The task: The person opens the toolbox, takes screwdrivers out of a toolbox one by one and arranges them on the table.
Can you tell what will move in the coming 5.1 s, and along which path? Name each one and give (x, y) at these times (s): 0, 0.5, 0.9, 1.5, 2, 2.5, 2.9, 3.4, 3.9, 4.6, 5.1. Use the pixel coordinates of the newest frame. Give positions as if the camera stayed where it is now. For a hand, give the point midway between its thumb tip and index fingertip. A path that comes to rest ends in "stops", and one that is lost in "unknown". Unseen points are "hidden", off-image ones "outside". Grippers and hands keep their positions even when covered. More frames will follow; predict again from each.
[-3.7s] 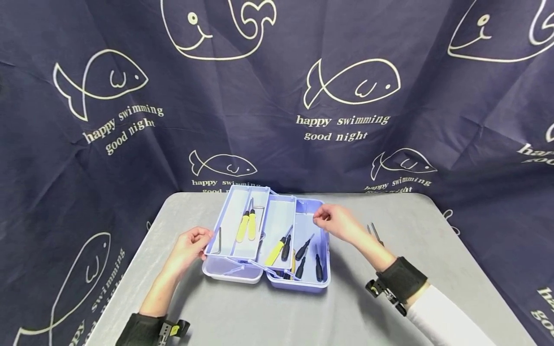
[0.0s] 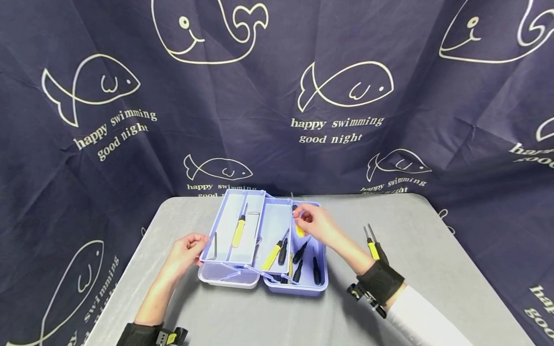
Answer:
yellow-handled screwdriver: (297, 218) (339, 226) (369, 230) (386, 246) stops
right hand: (293, 222) (336, 228) (368, 236) (388, 249) (387, 251) (389, 252) (389, 253) (387, 250) (348, 226) (269, 215) (238, 225)

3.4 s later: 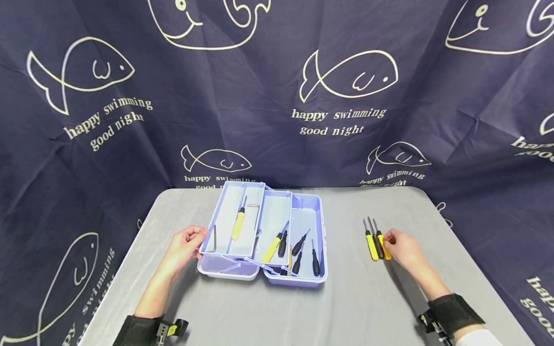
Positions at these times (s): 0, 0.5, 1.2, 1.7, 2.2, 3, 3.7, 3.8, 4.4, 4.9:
yellow-handled screwdriver: (241, 217) (241, 217) (241, 217) (240, 219) (241, 221) (244, 217) (267, 209) (274, 209) (332, 212) (379, 221)
right hand: (386, 244) (348, 220) (269, 209) (238, 218) (234, 223) (236, 222) (261, 208) (269, 208) (330, 213) (377, 223)

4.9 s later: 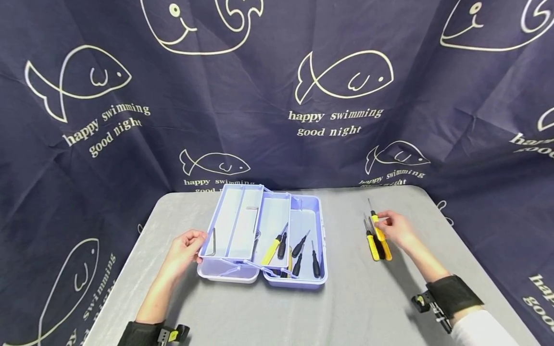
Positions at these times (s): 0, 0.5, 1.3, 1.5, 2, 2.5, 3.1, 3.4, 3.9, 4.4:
yellow-handled screwdriver: (376, 221) (385, 231) (386, 237) stops
right hand: (376, 223) (389, 233) (391, 242) (391, 242) (390, 242) (370, 228) (327, 212) (296, 220) (264, 244) (264, 254)

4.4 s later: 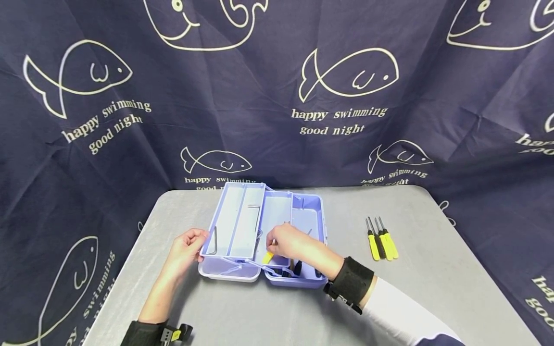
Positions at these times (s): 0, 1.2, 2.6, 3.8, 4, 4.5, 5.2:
yellow-handled screwdriver: (274, 248) (286, 230) (392, 233) (394, 238) stops
right hand: (266, 254) (281, 233) (393, 236) (401, 244) (399, 244) (397, 245) (395, 237)

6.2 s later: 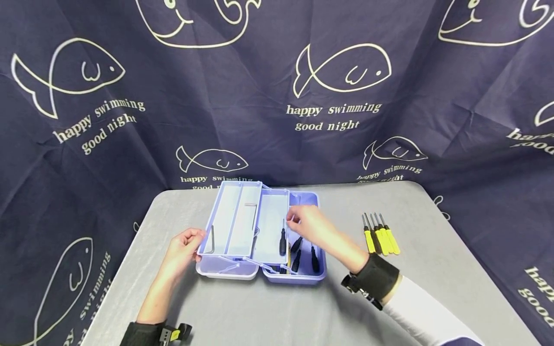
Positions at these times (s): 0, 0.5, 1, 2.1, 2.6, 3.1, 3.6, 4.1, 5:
small black screwdriver: (283, 238) (282, 244) (277, 245) (279, 228) (309, 218) (350, 215) (386, 217) (394, 228) (395, 237)
right hand: (286, 224) (272, 239) (271, 248) (274, 237) (306, 224) (350, 218) (389, 222) (400, 234) (399, 239)

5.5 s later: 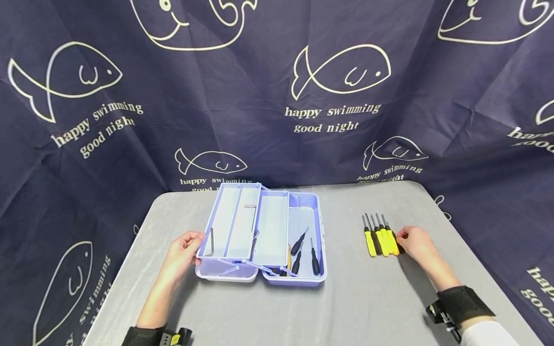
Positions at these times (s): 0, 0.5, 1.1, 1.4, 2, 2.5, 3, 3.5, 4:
right hand: (399, 240) (400, 241) (394, 233) (368, 215) (306, 215) (300, 230) (297, 241) (294, 241) (300, 234)

